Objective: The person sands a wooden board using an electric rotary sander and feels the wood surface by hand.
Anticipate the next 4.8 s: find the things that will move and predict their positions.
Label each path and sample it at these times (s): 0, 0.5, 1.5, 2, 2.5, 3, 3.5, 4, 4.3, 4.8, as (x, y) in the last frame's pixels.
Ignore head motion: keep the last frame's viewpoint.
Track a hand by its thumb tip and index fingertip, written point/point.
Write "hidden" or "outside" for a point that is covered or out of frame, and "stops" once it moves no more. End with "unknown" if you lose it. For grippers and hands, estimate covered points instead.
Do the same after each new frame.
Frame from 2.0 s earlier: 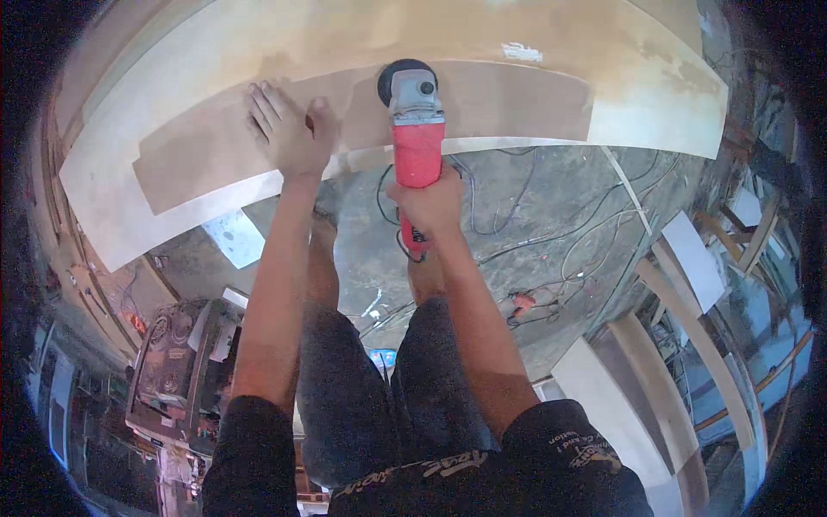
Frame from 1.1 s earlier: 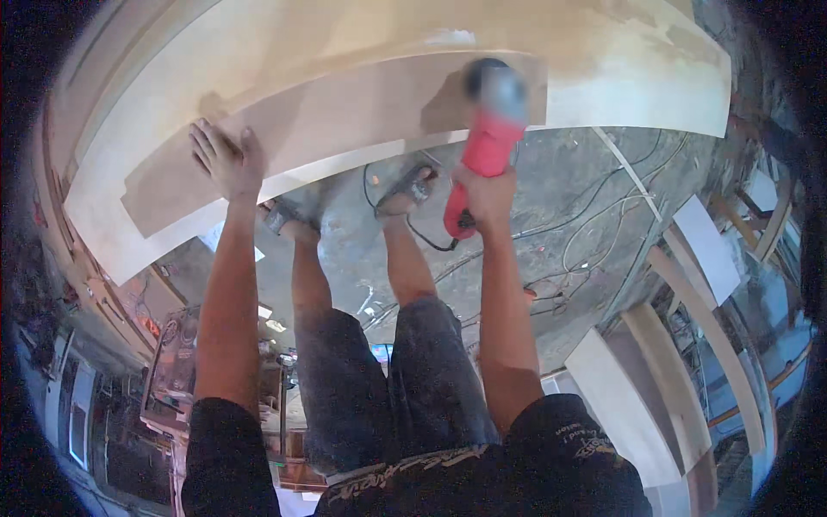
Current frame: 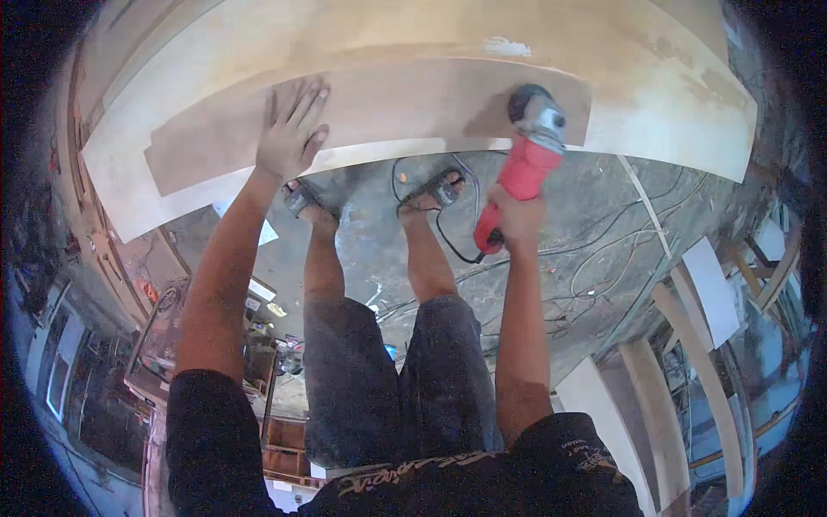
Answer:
red electric rotary sander: (526, 165) (441, 154) (203, 215) (263, 214) (319, 202) (394, 188) (480, 181) (560, 201) (585, 201) (599, 241)
long narrow brown wooden board: (372, 103) (372, 103) (372, 103) (372, 103) (359, 99) (354, 101) (379, 97) (387, 93) (388, 92) (399, 86)
left hand: (326, 124)/(324, 83) (191, 168)/(163, 172) (149, 224)/(154, 211) (205, 126)/(189, 107) (225, 126)/(182, 110) (299, 97)/(247, 78) (306, 110)/(253, 75) (297, 110)/(248, 76) (291, 106)/(249, 79) (554, 115)/(574, 86)
right hand: (496, 184)/(506, 182) (410, 180)/(423, 176) (204, 244)/(220, 216) (261, 243)/(280, 218) (309, 229)/(333, 207) (372, 213)/(397, 193) (450, 202)/(473, 186) (530, 215)/(542, 212) (558, 207)/(567, 205) (573, 237)/(578, 239)

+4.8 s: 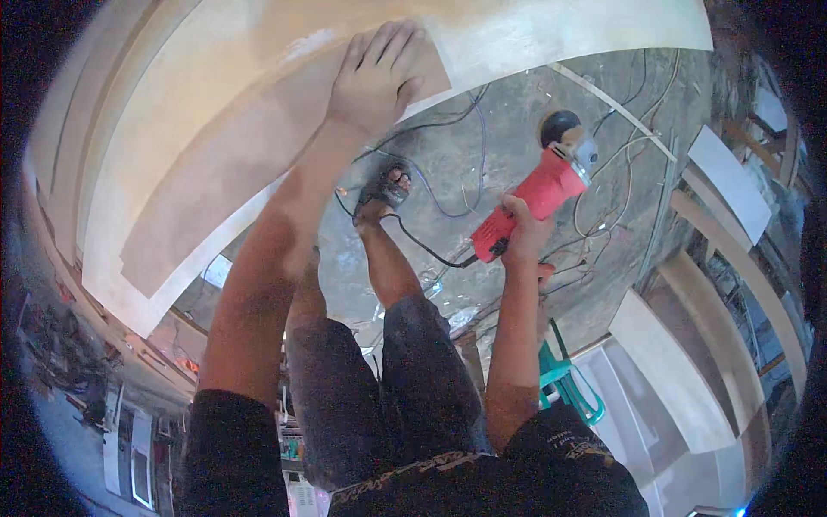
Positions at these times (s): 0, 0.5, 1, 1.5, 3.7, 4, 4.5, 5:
red electric rotary sander: (547, 185) (486, 148) (426, 97) (461, 104) (466, 102) (426, 111) (496, 109) (474, 106)
long narrow brown wooden board: (253, 137) (258, 138) (248, 150) (253, 150) (248, 176) (252, 155) stops
left hand: (415, 72)/(416, 28) (269, 121)/(235, 95) (280, 118)/(242, 104) (283, 120)/(244, 104) (293, 135)/(260, 120) (282, 122)/(245, 107) stops
right hand: (510, 192)/(522, 191) (458, 175)/(474, 160) (402, 131)/(422, 119) (424, 133)/(447, 124) (432, 129)/(453, 124) (405, 149)/(425, 126) (458, 137)/(479, 126) (441, 138)/(460, 126)

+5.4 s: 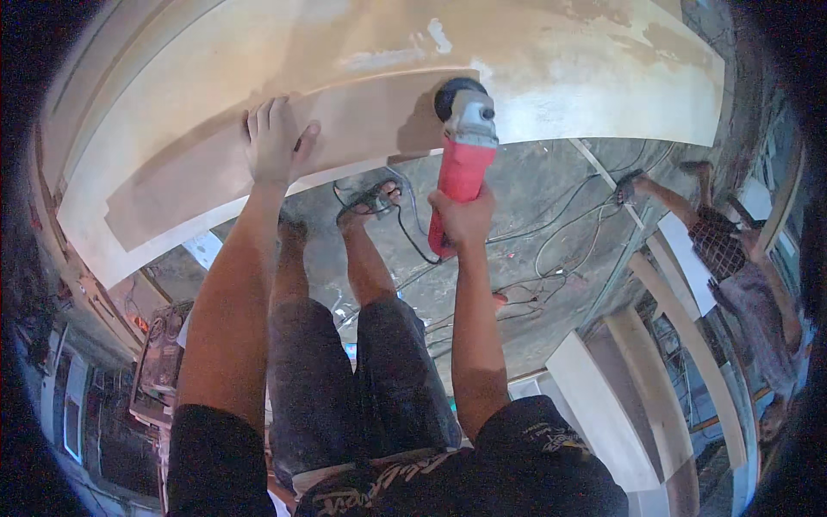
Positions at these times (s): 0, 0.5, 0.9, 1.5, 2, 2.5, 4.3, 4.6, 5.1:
red electric rotary sander: (464, 165) (469, 154) (464, 168) (475, 162) (450, 149) (458, 144) (482, 150) (543, 157) (422, 150)
long narrow brown wooden board: (277, 142) (274, 137) (279, 138) (278, 135) (270, 138) (271, 138) (262, 163) (281, 122) (258, 136)
left hand: (315, 120)/(283, 91) (319, 117)/(290, 89) (324, 115)/(294, 90) (312, 117)/(283, 88) (310, 118)/(280, 90) (312, 116)/(281, 88) (294, 135)/(277, 112) (282, 134)/(255, 108) (244, 163)/(214, 137)
right hand: (438, 189)/(454, 179) (439, 174)/(457, 165) (433, 186)/(448, 179) (442, 178)/(455, 174) (420, 174)/(443, 161) (427, 171)/(448, 160) (469, 163)/(473, 161) (505, 169)/(506, 179) (394, 170)/(408, 164)

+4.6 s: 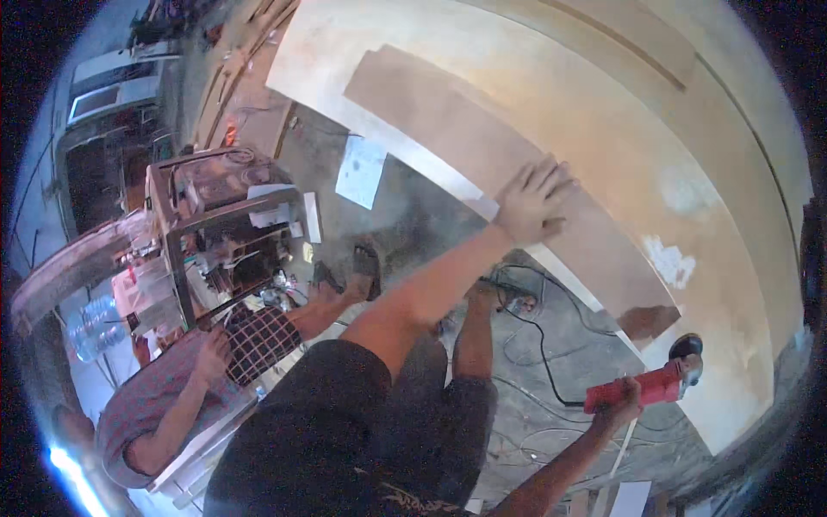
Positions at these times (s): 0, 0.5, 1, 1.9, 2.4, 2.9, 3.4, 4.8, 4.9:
red electric rotary sander: (650, 385) (607, 321) (504, 235) (366, 105) (348, 131) (441, 106) (525, 215) (324, 128) (333, 132)
long narrow brown wooden board: (543, 191) (514, 181) stops
left hand: (556, 211)/(566, 175) (507, 187)/(516, 145) (346, 89)/(321, 78) (312, 159)/(321, 161) (323, 177)/(335, 178) (370, 91)/(360, 66) (393, 115)/(390, 79) (295, 118)/(291, 108) (295, 115)/(292, 105)
right hand: (626, 373)/(619, 378) (582, 314)/(587, 317) (471, 241)/(495, 240) (347, 127)/(375, 114) (344, 148)/(367, 134) (408, 124)/(431, 121) (486, 208)/(510, 217) (317, 149)/(350, 140) (320, 152)/(353, 144)

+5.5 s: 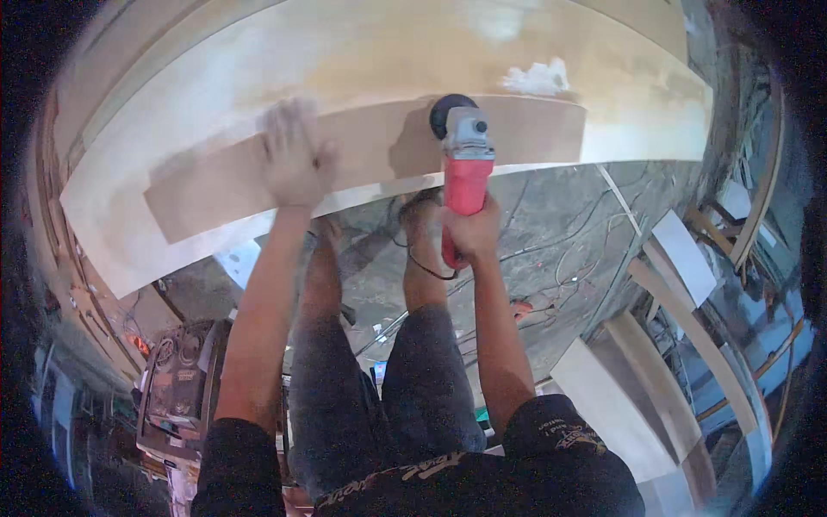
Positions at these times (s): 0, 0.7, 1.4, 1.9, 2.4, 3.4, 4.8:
red electric rotary sander: (465, 181) (578, 184) (409, 216) (190, 270) (416, 187) (391, 212) (511, 169)
left hand: (333, 137)/(290, 102) (316, 150)/(277, 116) (241, 241)/(216, 224) (192, 308)/(197, 307) (250, 166)/(214, 146) (265, 234)/(226, 228) (211, 159)/(173, 173)
right hand: (440, 204)/(458, 187) (556, 192)/(561, 188) (384, 241)/(406, 215) (208, 289)/(216, 261) (394, 210)/(416, 188) (374, 240)/(394, 212) (481, 190)/(494, 182)

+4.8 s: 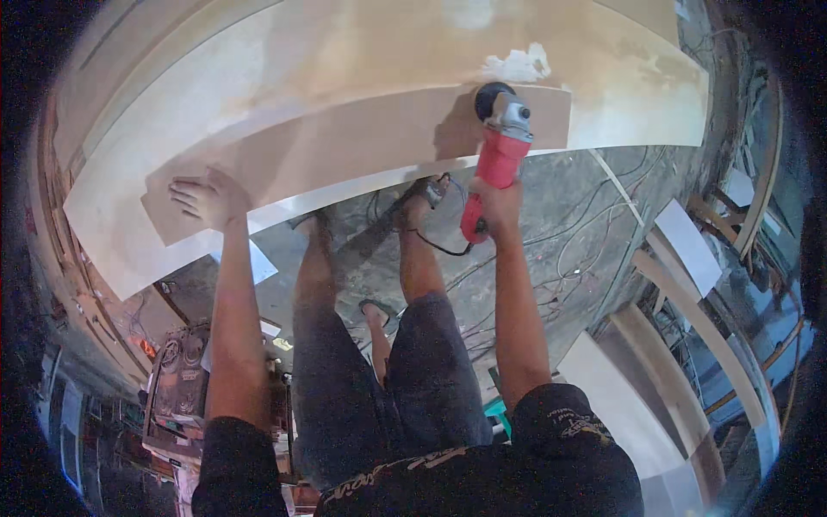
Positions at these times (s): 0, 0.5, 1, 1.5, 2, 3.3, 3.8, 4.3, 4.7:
red electric rotary sander: (499, 158) (581, 158) (579, 173) (549, 182) (523, 189) (559, 317) (561, 319) hidden hidden
long narrow brown wooden board: (359, 138) (377, 134) (374, 136) (374, 134) (374, 136) (324, 152) stops
left hand: (207, 163)/(172, 178) (205, 165)/(172, 181) (204, 167)/(170, 181) (201, 167)/(168, 180) (203, 166)/(169, 178) (203, 337)/(206, 324) (231, 351)/(220, 339) (245, 370)/(226, 353) (265, 360)/(248, 340)
right hand: (468, 181)/(483, 172) (561, 162)/(561, 164) (557, 180)/(564, 178) (525, 194)/(530, 192) (500, 209)/(508, 205) (580, 304)/(570, 306) (568, 276)/(557, 277) (576, 263)/(564, 262) (597, 277)/(585, 273)

